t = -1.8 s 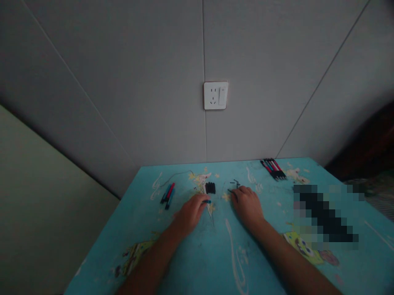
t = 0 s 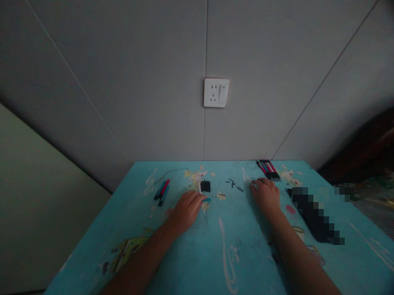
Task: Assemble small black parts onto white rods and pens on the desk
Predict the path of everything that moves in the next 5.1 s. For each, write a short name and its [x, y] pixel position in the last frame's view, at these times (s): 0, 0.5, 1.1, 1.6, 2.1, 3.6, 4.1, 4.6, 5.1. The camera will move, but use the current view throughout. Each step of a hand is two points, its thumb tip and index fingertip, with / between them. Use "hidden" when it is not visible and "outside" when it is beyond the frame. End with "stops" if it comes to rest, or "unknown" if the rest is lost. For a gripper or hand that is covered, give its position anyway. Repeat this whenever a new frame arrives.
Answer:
blue pen barrel: [206, 200] [205, 200] [207, 204] [207, 202] [189, 188] [204, 205] stops
white pen refill rod: hidden hidden hidden hidden hidden [213, 191] [202, 196] [214, 201] [213, 204]
left hand: [202, 204]/[208, 199] [203, 205]/[208, 199] [204, 206]/[209, 202] [204, 206]/[210, 199] [191, 192]/[192, 182] [205, 210]/[207, 205] [207, 214]/[208, 211] [203, 207]/[204, 206] [204, 209]/[205, 206]
right hand: [254, 186]/[254, 183] [224, 200]/[218, 195] [216, 206]/[211, 200] [215, 207]/[213, 197] [205, 214]/[202, 211] [215, 203]/[210, 201] [209, 209]/[209, 210] [219, 203]/[217, 201] [213, 206]/[211, 205]

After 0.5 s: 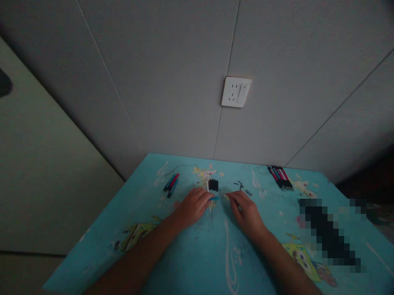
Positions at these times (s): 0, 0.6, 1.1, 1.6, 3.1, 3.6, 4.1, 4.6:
blue pen barrel: [214, 197] [215, 202] [215, 200] [199, 184] [212, 202] stops
white pen refill rod: hidden hidden hidden hidden [222, 190] [210, 194] [222, 200] [220, 203]
left hand: [211, 202]/[216, 198] [211, 204]/[216, 200] [211, 204]/[217, 197] [199, 188]/[202, 179] [212, 207]/[214, 203] [214, 212]/[214, 210] [210, 204]/[211, 204] [210, 206]/[211, 204]
right hand: [232, 200]/[225, 195] [223, 205]/[219, 199] [223, 206]/[221, 196] [211, 212]/[209, 208] [223, 202]/[218, 200] [217, 207]/[216, 208] [227, 202]/[225, 201] [220, 205]/[218, 204]

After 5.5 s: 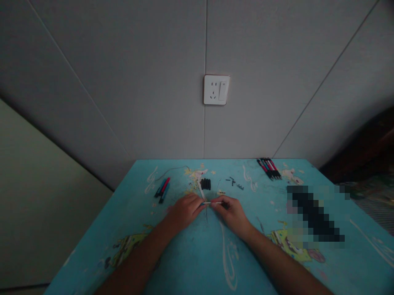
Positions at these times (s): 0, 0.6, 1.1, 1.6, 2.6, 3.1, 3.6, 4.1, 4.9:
blue pen barrel: [203, 204] [202, 204] [201, 204] [201, 204] [202, 205] [202, 205] [202, 204] [189, 190] [177, 199]
white pen refill rod: [212, 203] [212, 203] [212, 204] [212, 204] [212, 205] [212, 205] [212, 204] [196, 188] [192, 189]
left hand: [206, 207]/[204, 206] [204, 206]/[204, 205] [204, 207]/[203, 206] [204, 207]/[204, 205] [204, 209]/[205, 206] [204, 208]/[204, 205] [204, 208]/[207, 204] [191, 192]/[192, 193] unknown
right hand: [213, 204]/[211, 204] [213, 204]/[212, 206] [213, 205]/[212, 208] [213, 205]/[211, 207] [212, 206]/[210, 208] [212, 205]/[210, 207] [212, 205]/[209, 207] [217, 201]/[213, 193] [217, 202]/[211, 200]

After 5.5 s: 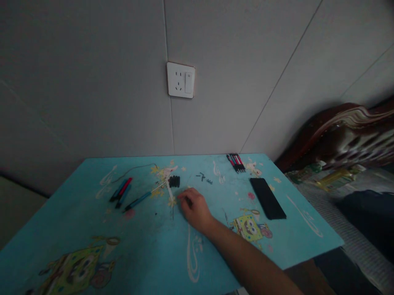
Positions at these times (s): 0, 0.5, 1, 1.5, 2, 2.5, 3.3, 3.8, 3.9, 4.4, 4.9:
blue pen barrel: [138, 201] [138, 201] [138, 201] [138, 201] [138, 201] [149, 191] [148, 189] [154, 195] [158, 196] [165, 203] [165, 207]
white pen refill rod: [158, 189] [158, 189] [158, 189] [158, 189] [158, 189] [159, 185] [156, 182] [165, 188] [167, 191] [173, 202] [170, 206]
small white earbud-like object: hidden [42, 200] [93, 179] [97, 180] [97, 180] stops
right hand: [184, 200]/[178, 199] [182, 200]/[176, 201] [181, 201]/[176, 202] [181, 202]/[176, 203] [181, 202]/[176, 203] [181, 202]/[175, 204] [181, 204]/[175, 204] [180, 203]/[175, 204] [181, 201]/[176, 199] [178, 203]/[174, 202] [177, 205]/[175, 208]

